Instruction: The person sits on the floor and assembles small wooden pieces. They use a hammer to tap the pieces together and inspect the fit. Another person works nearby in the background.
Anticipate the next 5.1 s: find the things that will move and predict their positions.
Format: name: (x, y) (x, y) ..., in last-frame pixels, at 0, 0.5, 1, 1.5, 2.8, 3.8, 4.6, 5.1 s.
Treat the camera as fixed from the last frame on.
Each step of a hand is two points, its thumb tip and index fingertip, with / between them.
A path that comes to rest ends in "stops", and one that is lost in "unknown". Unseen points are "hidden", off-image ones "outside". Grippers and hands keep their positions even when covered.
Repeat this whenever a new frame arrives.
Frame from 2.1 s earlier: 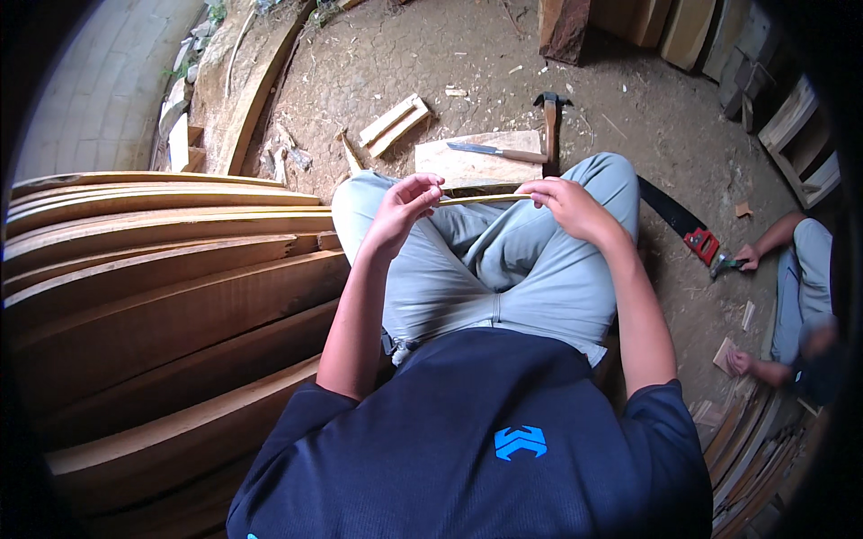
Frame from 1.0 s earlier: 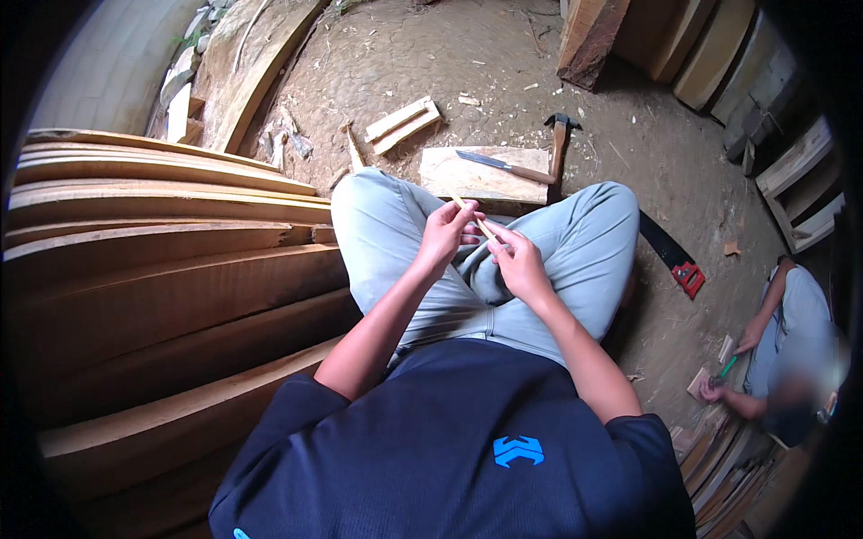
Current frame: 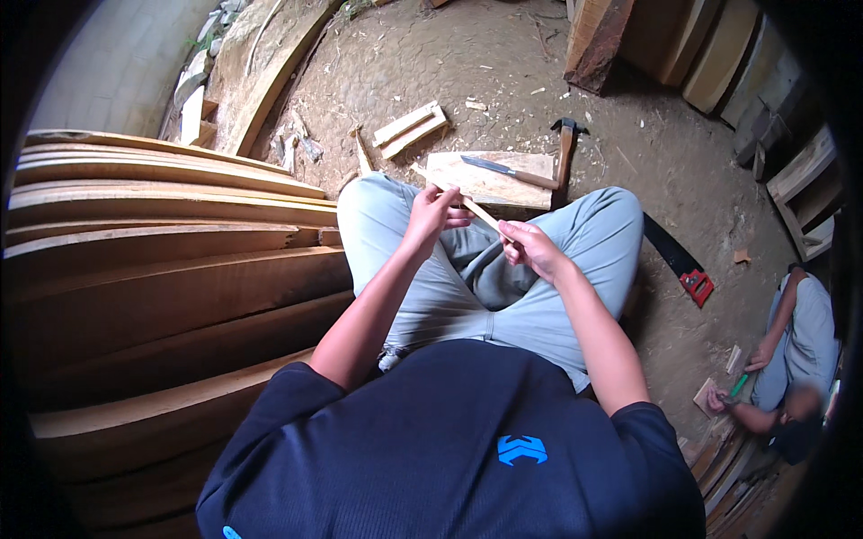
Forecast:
thin wooden strip: (464, 201) (480, 189) (491, 191) (495, 199) (509, 201) (511, 201) (484, 200) (484, 193)
left hand: (455, 187)/(458, 189) (457, 174)/(460, 184) (467, 185)/(472, 187) (471, 188)/(475, 193) (483, 200)/(490, 196) (452, 198)/(447, 197) (427, 179)/(424, 189) (454, 197)/(430, 181)
right hand: (503, 221)/(506, 241) (536, 196)/(535, 224) (536, 199)/(530, 196) (546, 197)/(532, 194) (549, 197)/(532, 196) (543, 197)/(532, 199) (531, 205)/(526, 202) (531, 206)/(528, 205)

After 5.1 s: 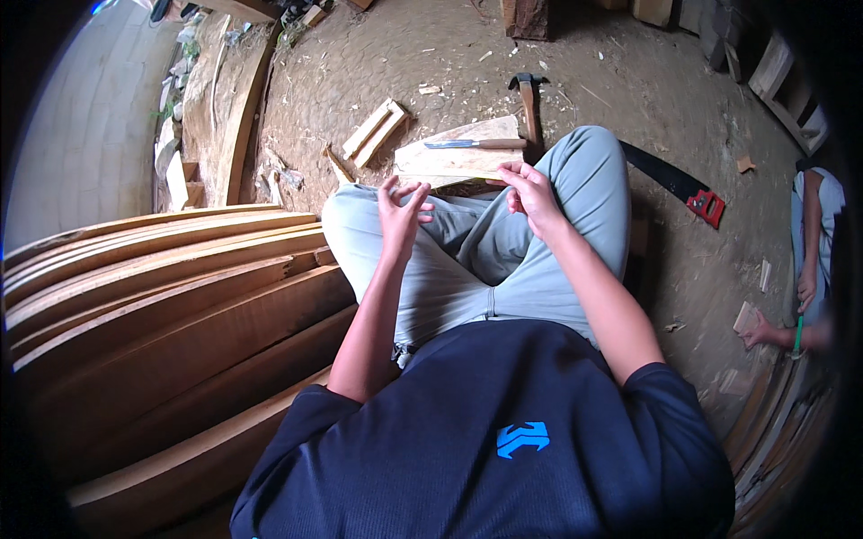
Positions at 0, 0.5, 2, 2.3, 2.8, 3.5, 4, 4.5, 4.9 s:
thin wooden strip: (453, 172) (451, 184) (457, 188) (453, 190) (441, 192) stops
left hand: (425, 186)/(401, 177) (431, 180)/(440, 187) (454, 185)/(457, 185) (448, 183)/(453, 185) (444, 187)/(446, 189) stops
right hand: (504, 171)/(501, 171) (496, 181)/(495, 181) (490, 195)/(495, 188) (498, 190)/(495, 185) (588, 121)/(595, 121) (587, 118)/(592, 119) (579, 116)/(580, 114) (584, 109)/(586, 105) (614, 117)/(606, 120)

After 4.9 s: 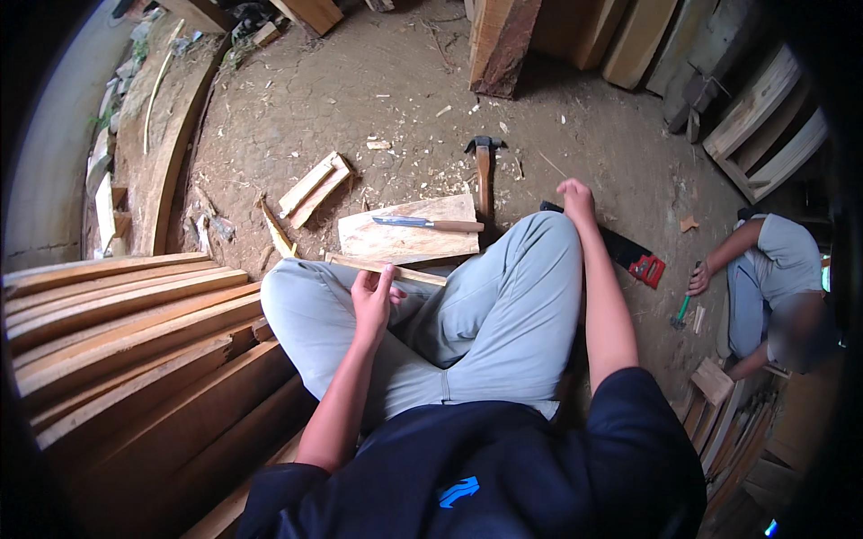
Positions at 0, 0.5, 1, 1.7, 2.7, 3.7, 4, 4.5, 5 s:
thin wooden strip: (386, 269) (393, 245) (401, 241) (399, 241) (412, 244) (403, 243) stops
left hand: (390, 265)/(392, 267) (393, 238)/(399, 244) (394, 234)/(401, 239) (395, 230)/(398, 244) (416, 244)/(409, 241) (438, 239)/(438, 231) (438, 243)/(441, 235) (444, 239)/(441, 224) (449, 234)/(447, 226)
right hand: (570, 187)/(561, 189) (588, 223)/(587, 226) (470, 240)/(470, 229) (466, 237)/(456, 227) (456, 248)/(456, 240) (457, 223)/(459, 221) (455, 226)/(459, 223) (455, 227)/(458, 225) (455, 230)/(451, 229)

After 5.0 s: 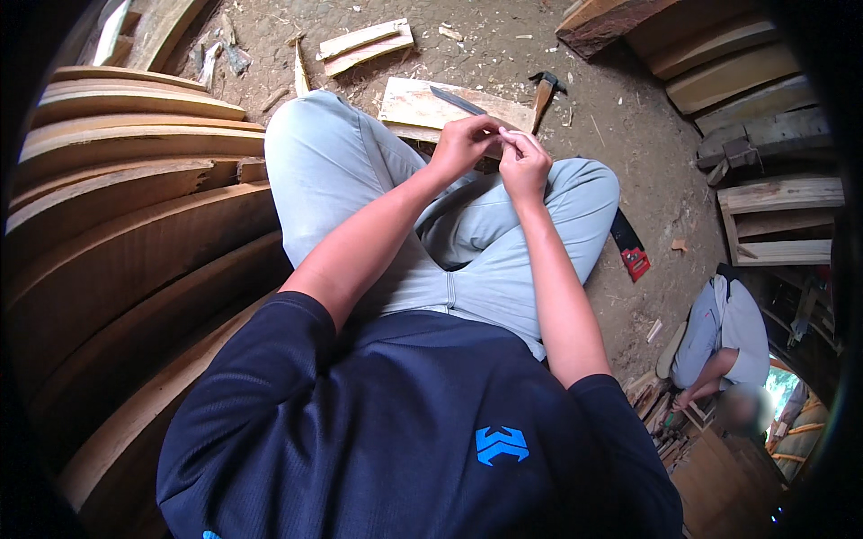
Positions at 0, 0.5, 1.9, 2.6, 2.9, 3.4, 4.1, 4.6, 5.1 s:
knife with wooden handle: (477, 109) (485, 114) (523, 83) (480, 81) stops
claw hammer with wooden handle: (542, 100) (542, 100) (542, 100) (549, 100) (554, 103) (620, 107) (547, 179) (528, 175) (519, 178)
right hand: (506, 136)/(503, 132) (524, 142)/(532, 109) (534, 100)/(534, 88) (521, 121)/(533, 126) (526, 107)/(540, 116) (577, 103)/(579, 113) (529, 203)/(535, 196) (522, 205)/(535, 195) (515, 207)/(528, 196)

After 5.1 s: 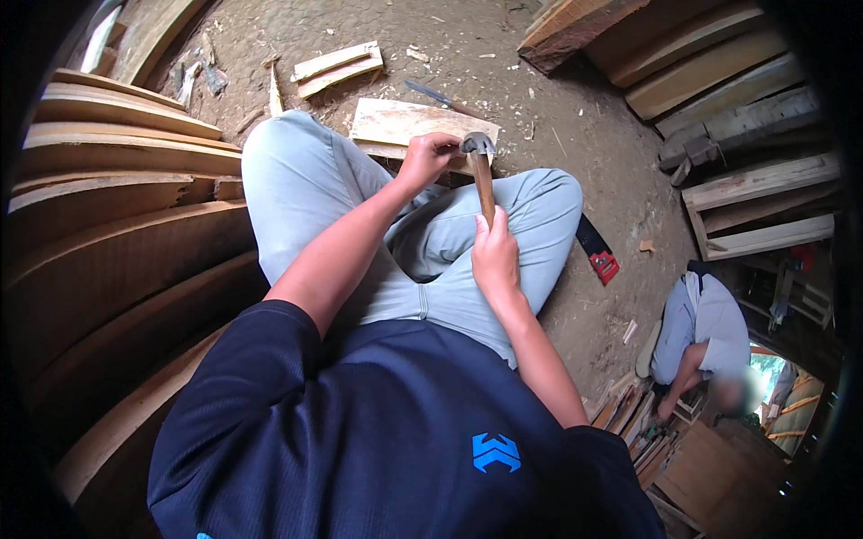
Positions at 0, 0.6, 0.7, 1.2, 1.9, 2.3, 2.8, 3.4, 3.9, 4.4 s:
thin wooden strip: (407, 146) (406, 145) (409, 147) (414, 145) (416, 127) (418, 131) (419, 131) (419, 129) (418, 129) (415, 118)
claw hammer with wooden handle: (484, 182) (491, 181) (493, 183) (494, 181) (507, 153) (484, 147) (480, 150) (483, 147) (552, 92) (530, 130)
left hand: (458, 151)/(461, 143) (459, 153)/(463, 139) (459, 154)/(464, 133) (424, 147)/(437, 126) (411, 134)/(412, 127) (413, 134)/(412, 125) (414, 134)/(414, 125) (413, 133)/(414, 125) (412, 134)/(413, 125) (411, 123)/(411, 116)
right hand: (482, 216)/(494, 206) (486, 215)/(495, 210) (488, 216)/(497, 210) (489, 215)/(494, 210) (503, 185)/(510, 180) (485, 180)/(497, 173) (481, 181)/(493, 178) (482, 176)/(495, 172) (529, 140)/(540, 135) (519, 170)/(525, 166)

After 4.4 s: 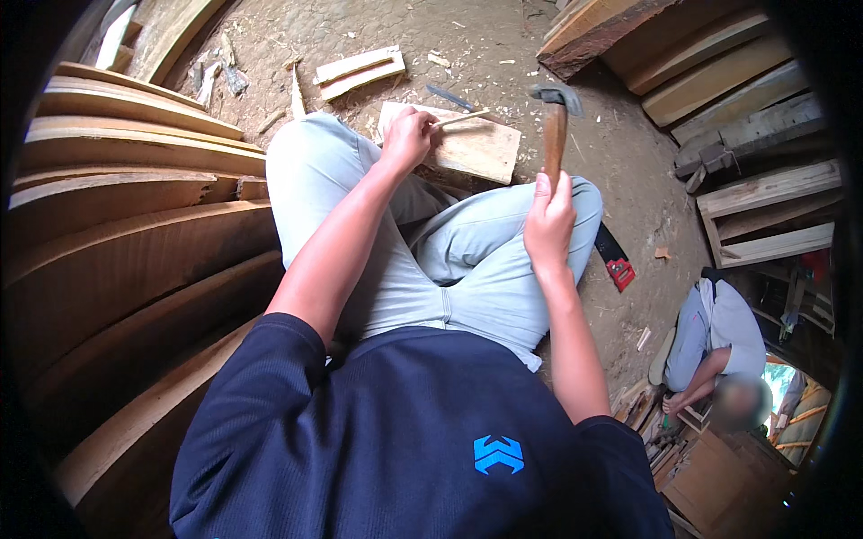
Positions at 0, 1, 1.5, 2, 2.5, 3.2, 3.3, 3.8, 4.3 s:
thin wooden strip: (440, 123) (447, 113) (448, 110) (445, 121) (457, 139) (456, 158) (457, 158) (463, 152) (466, 154)
claw hammer with wooden handle: (554, 139) (549, 181) (549, 181) (547, 180) (545, 177) (509, 153) (511, 153) (516, 145) (505, 137)
left hand: (435, 128)/(435, 121) (439, 116)/(439, 112) (439, 111)/(436, 109) (438, 125)/(441, 114) (452, 140)/(458, 154) (454, 167)/(458, 188) (454, 169)/(460, 188) (461, 165)/(462, 186) (463, 168)/(465, 189)
right hand: (544, 178)/(549, 173) (543, 203)/(538, 215) (542, 204)/(537, 214) (540, 204)/(535, 213) (541, 200)/(534, 213) (510, 181)/(512, 185) (513, 180)/(514, 184) (518, 175)/(520, 174) (510, 166)/(519, 159)

